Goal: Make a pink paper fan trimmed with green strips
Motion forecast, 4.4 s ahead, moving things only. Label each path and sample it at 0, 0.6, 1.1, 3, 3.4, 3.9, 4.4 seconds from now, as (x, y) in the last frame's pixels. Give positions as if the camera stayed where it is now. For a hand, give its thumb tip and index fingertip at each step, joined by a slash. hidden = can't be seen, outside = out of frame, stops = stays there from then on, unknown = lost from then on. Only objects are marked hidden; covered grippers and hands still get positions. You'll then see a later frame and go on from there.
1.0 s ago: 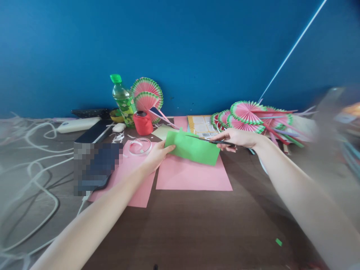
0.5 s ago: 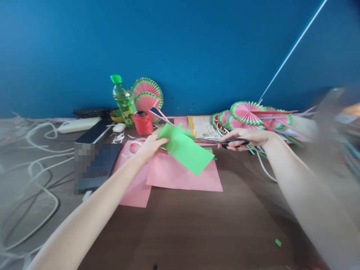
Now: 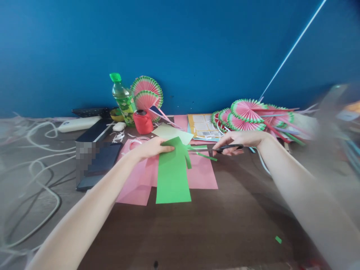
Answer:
black-handled scissors: (218, 149) (211, 156) (209, 156) (215, 148) (216, 139) stops
bright green paper sheet: (173, 171) (176, 175) (176, 175) hidden (163, 128) stops
right hand: (222, 154)/(213, 156) (215, 160)/(205, 160) (214, 161)/(204, 161) (217, 153)/(211, 155) (221, 146)/(213, 141) (229, 143)/(219, 137) (226, 140)/(216, 139)

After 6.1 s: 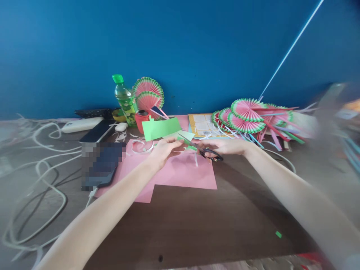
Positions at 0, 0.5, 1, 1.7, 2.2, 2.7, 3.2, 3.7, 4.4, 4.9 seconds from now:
black-handled scissors: (200, 150) (199, 148) (199, 147) (197, 148) (197, 148) (197, 149) (197, 149) (197, 150) (198, 149) (219, 130)
short green paper strip: (190, 147) (191, 147) (191, 146) (190, 146) (190, 146) (190, 146) (190, 146) (191, 147) (191, 147) (174, 155)
left hand: (185, 141)/(183, 142) (186, 142)/(183, 144) (184, 141)/(182, 144) (187, 143)/(187, 148) (188, 144)/(187, 148) (191, 145)/(187, 149) (190, 144)/(187, 149) (191, 145)/(187, 149) (189, 145)/(188, 149) (175, 156)/(171, 158)
right hand: (202, 155)/(199, 155) (203, 154)/(198, 154) (204, 153)/(198, 153) (202, 154)/(193, 152) (202, 154)/(195, 153) (201, 155)/(196, 154) (201, 156)/(196, 155) (202, 156)/(196, 154) (202, 156)/(198, 155) (222, 136)/(220, 133)

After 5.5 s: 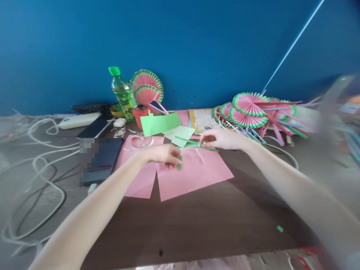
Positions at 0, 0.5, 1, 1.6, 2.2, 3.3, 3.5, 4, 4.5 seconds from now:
short green paper strip: (179, 163) (172, 164) (170, 167) (168, 165) (168, 164) (173, 165) (173, 164) (173, 164) (169, 160)
long green paper strip: (196, 144) (196, 144) (196, 144) (192, 148) (197, 162) (196, 164) (196, 164) (204, 162) (198, 157)
short white tape backing strip: (200, 155) (200, 151) (215, 131) hidden hidden hidden hidden hidden hidden
left hand: (181, 164)/(178, 167) (174, 166)/(170, 167) (171, 169)/(167, 164) (169, 166)/(170, 164) (168, 164)/(169, 162) (174, 163)/(175, 162) (175, 161)/(175, 162) (180, 164)/(175, 160) (173, 159)/(169, 156)
right hand: (205, 146)/(202, 145) (203, 146)/(205, 145) (220, 135)/(216, 132) (198, 150)/(199, 150) (202, 160)/(202, 158) (183, 163)/(189, 161) (184, 163)/(189, 161) (190, 151)/(194, 152) (196, 147)/(198, 148)

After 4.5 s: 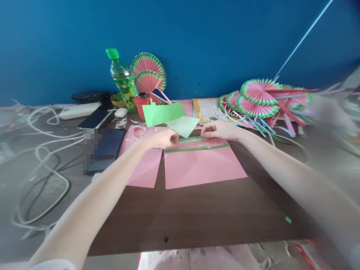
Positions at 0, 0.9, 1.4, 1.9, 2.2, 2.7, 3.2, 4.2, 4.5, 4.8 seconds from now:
black-handled scissors: (235, 131) (235, 131) (235, 131) (234, 129) (236, 126) (254, 139) (255, 155) (212, 152) (223, 146) (239, 140)
right hand: (200, 137)/(202, 138) (206, 124)/(209, 128) (225, 122)/(228, 123) (240, 135)/(233, 128) (244, 133)/(235, 128) (257, 144)/(247, 141) (252, 159)/(248, 158) (222, 160)/(215, 149) (232, 156)/(223, 146) (241, 148)/(237, 140)

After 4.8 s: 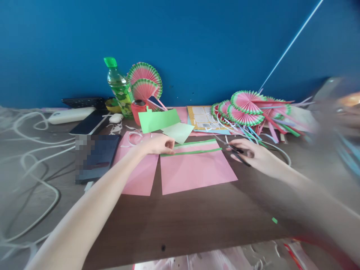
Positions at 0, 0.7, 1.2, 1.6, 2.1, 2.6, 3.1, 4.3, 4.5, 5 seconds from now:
black-handled scissors: (231, 149) (243, 166) (238, 164) (237, 163) (237, 163) (237, 162) (241, 164) (235, 161) stops
right hand: (233, 155)/(229, 146) (243, 166)/(244, 172) (235, 164)/(238, 169) (233, 168)/(237, 168) (232, 168)/(237, 167) (235, 165)/(237, 167) (239, 164)/(243, 171) (232, 161)/(237, 167) (231, 162)/(237, 168) (229, 162)/(234, 167)

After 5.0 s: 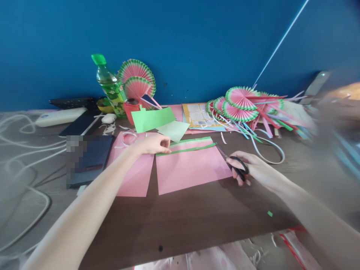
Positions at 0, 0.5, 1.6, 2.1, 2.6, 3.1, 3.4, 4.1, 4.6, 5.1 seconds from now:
black-handled scissors: (227, 158) (227, 158) (225, 155) (226, 155) (226, 155) (226, 155) (226, 155) (226, 155) (233, 132) (228, 137)
right hand: (225, 159)/(230, 163) (224, 161)/(229, 163) (224, 154)/(228, 160) (223, 155)/(228, 161) (223, 155)/(228, 160) (222, 155)/(229, 161) (223, 155)/(229, 161) (222, 155)/(227, 159) (227, 140)/(235, 138) (226, 136)/(229, 134)

